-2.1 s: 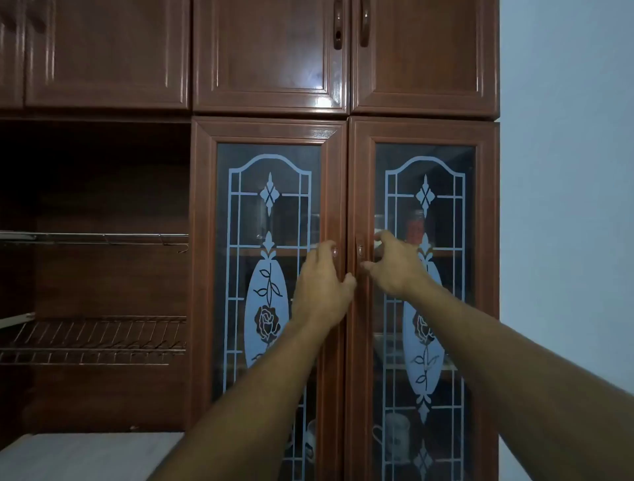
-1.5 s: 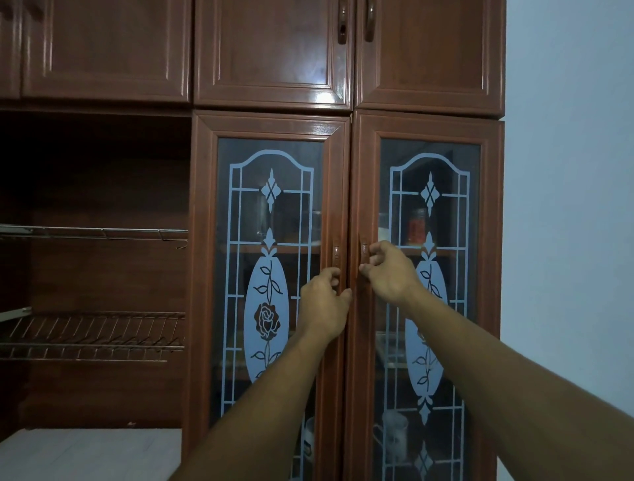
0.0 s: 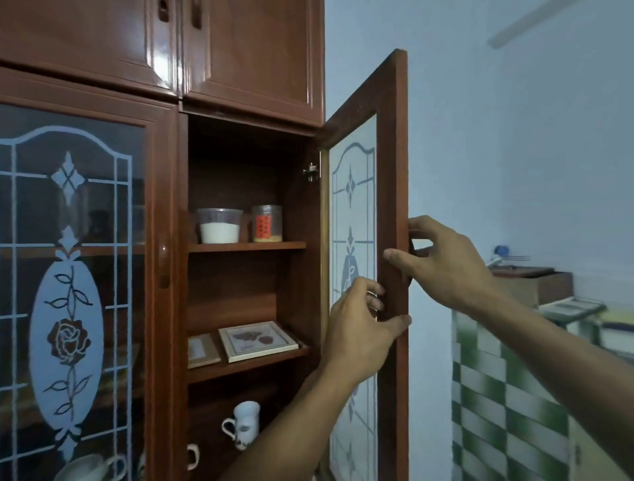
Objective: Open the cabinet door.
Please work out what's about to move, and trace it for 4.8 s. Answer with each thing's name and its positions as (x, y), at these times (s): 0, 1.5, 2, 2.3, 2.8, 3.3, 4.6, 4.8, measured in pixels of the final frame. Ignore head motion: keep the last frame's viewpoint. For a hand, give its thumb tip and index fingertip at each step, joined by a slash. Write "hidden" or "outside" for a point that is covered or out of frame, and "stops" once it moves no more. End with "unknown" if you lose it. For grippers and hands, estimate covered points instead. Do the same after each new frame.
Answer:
wooden cabinet door with rose-patterned glass: (357, 303) (376, 311) (360, 308) stops
wooden cabinet door with rose-patterned glass: (67, 332) (67, 332) (67, 332) (67, 332) (72, 327) (58, 333) outside outside
left hand: (413, 311)/(388, 292) (392, 305)/(381, 269) (234, 272)/(236, 258) (185, 264)/(176, 256) (168, 261)/(162, 253) (163, 262)/(156, 270) outside outside
right hand: (386, 245)/(395, 221) (402, 247)/(436, 204) (261, 284)/(276, 244) (199, 295)/(216, 275) (173, 310)/(173, 303) (164, 320)/(168, 313) outside outside

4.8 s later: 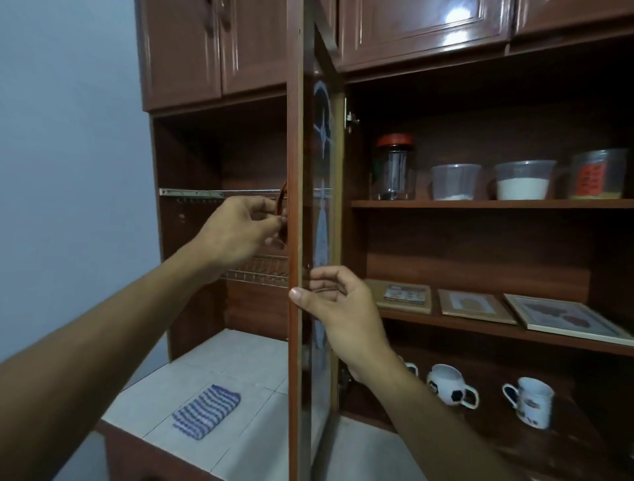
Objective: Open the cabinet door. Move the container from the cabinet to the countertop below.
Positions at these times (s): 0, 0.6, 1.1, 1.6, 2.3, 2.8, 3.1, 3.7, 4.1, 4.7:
wooden cabinet door with rose-patterned glass: (315, 278) (299, 269) (299, 271) (281, 192) stops
left hand: (286, 216)/(291, 219) (238, 216)/(249, 214) (221, 214)/(236, 197) (312, 216)/(299, 173) (401, 226)/(401, 173) (416, 218)/(413, 169) (416, 210)/(412, 167) (415, 180)/(411, 145) (416, 157)/(408, 129) (417, 138)/(383, 131)
right hand: (291, 291)/(306, 273) (228, 282)/(253, 266) (233, 280)/(256, 260) (356, 259)/(377, 207) (437, 239)/(453, 179) (439, 221)/(453, 165) (440, 211)/(455, 161) (432, 185)/(446, 148) (430, 176)/(451, 147) (433, 177)/(465, 164)

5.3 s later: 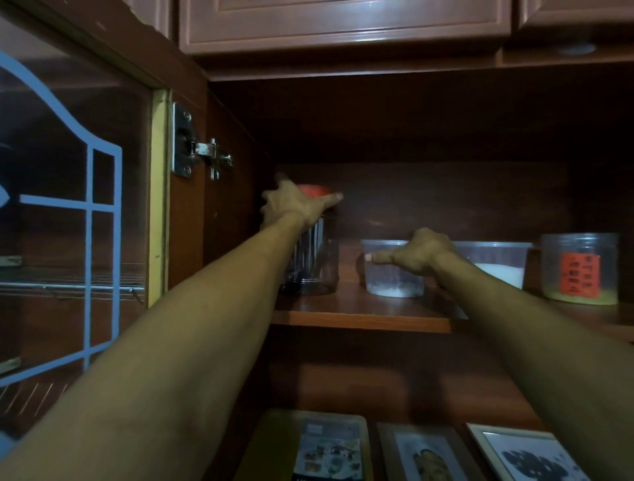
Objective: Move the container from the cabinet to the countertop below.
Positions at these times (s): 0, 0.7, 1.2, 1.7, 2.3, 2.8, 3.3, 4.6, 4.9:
large clear jar with red lid: (310, 243) (329, 238) (370, 228) (300, 253) hidden hidden hidden hidden hidden
nearly empty clear plastic tub: (392, 270) (402, 265) (428, 263) (455, 277) outside hidden hidden hidden hidden
left hand: (340, 191)/(281, 180) (343, 174)/(288, 168) (362, 150)/(294, 143) (347, 114)/(261, 114) (379, 185)/(224, 158) unknown
right hand: (363, 254)/(405, 255) (379, 248)/(414, 246) (399, 242)/(434, 227) (415, 245)/(464, 227) (536, 426)/(556, 305) unknown

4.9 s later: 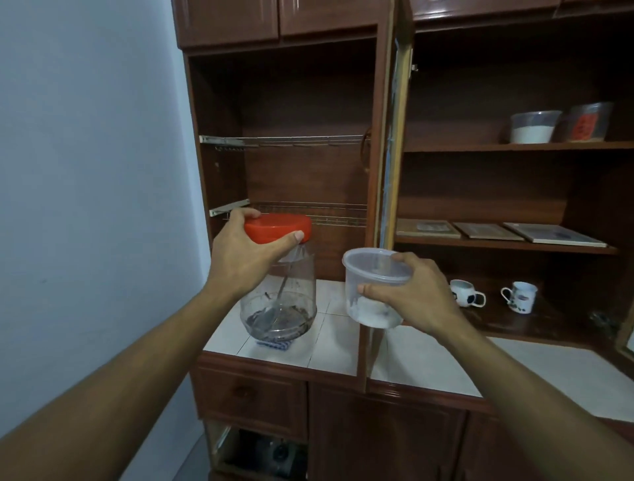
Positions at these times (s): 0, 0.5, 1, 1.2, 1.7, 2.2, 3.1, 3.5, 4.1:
large clear jar with red lid: (279, 281) (243, 274) (213, 267) (214, 269) (226, 269) (232, 263) (255, 265) (258, 267) (260, 271)
nearly empty clear plastic tub: (376, 288) (317, 276) (285, 268) (283, 269) (281, 271) (278, 265) (297, 270) (301, 278) (304, 283)
left hand: (299, 231)/(258, 206) (258, 229)/(222, 210) (224, 231)/(199, 211) (224, 235)/(199, 217) (234, 242)/(212, 226) (237, 242)/(223, 227) (260, 249)/(247, 237) (264, 254)/(251, 242) (266, 260)/(251, 248)
right hand: (357, 289)/(387, 254) (298, 278)/(327, 243) (260, 269)/(295, 241) (263, 270)/(294, 242) (264, 271)/(291, 248) (260, 263)/(288, 247) (281, 269)/(304, 257) (285, 277)/(309, 265) (286, 284)/(309, 273)

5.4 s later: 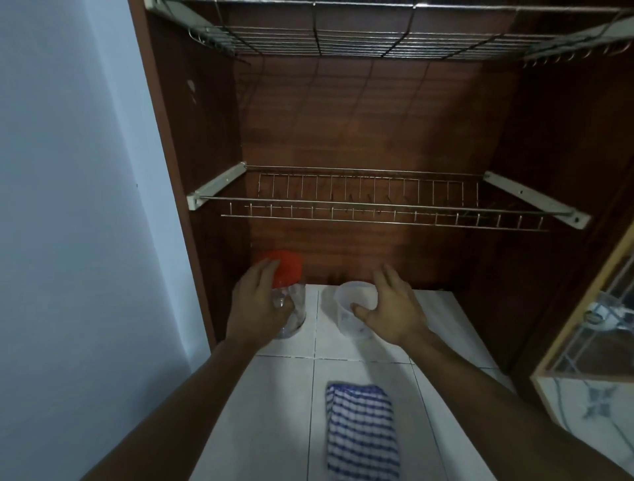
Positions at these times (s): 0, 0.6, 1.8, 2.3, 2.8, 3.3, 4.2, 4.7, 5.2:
left hand: (293, 297)/(276, 262) (322, 360)/(314, 303) outside/(466, 469) outside unknown
right hand: (352, 303)/(373, 263) (361, 354)/(378, 286) outside/(586, 480) outside unknown

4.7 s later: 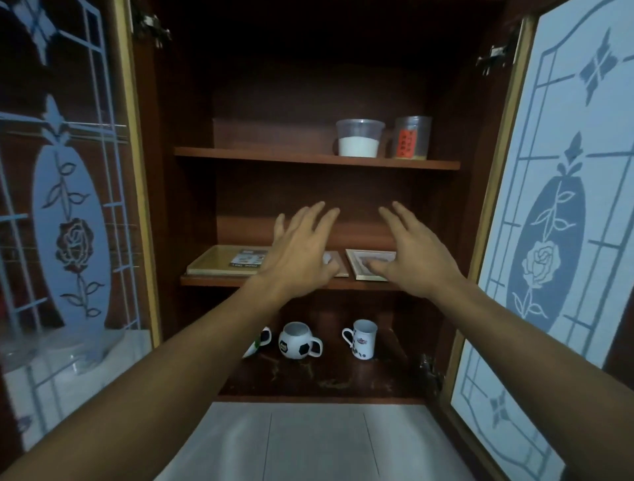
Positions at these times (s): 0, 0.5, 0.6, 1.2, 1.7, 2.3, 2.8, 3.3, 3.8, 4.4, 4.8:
plastic tub of white powder: (360, 139) (360, 139) (360, 139) (360, 139) (360, 143) (360, 144) (361, 144) (360, 143) (349, 119) (332, 101) (334, 115)
small clear jar with red label: (411, 138) (411, 138) (411, 138) (411, 138) (411, 138) (409, 142) (406, 142) (405, 142) (402, 126) (395, 115) (401, 128)
left hand: (337, 257)/(334, 202) (350, 190)/(349, 142) (356, 175)/(354, 127) (376, 120)/(363, 95) (379, 122)/(354, 124) (382, 128)/(351, 137) (380, 129)/(358, 136) (378, 129)/(353, 136) (371, 103)/(343, 112) (356, 81)/(326, 92) (360, 95)/(328, 108)
right hand: (363, 259)/(381, 203) (363, 197)/(384, 151) (365, 178)/(386, 137) (386, 124)/(406, 97) (393, 126)/(417, 112) (393, 129)/(422, 122) (389, 133)/(422, 112) (389, 130)/(414, 128) (385, 113)/(413, 110) (372, 97)/(411, 90) (380, 109)/(417, 97)

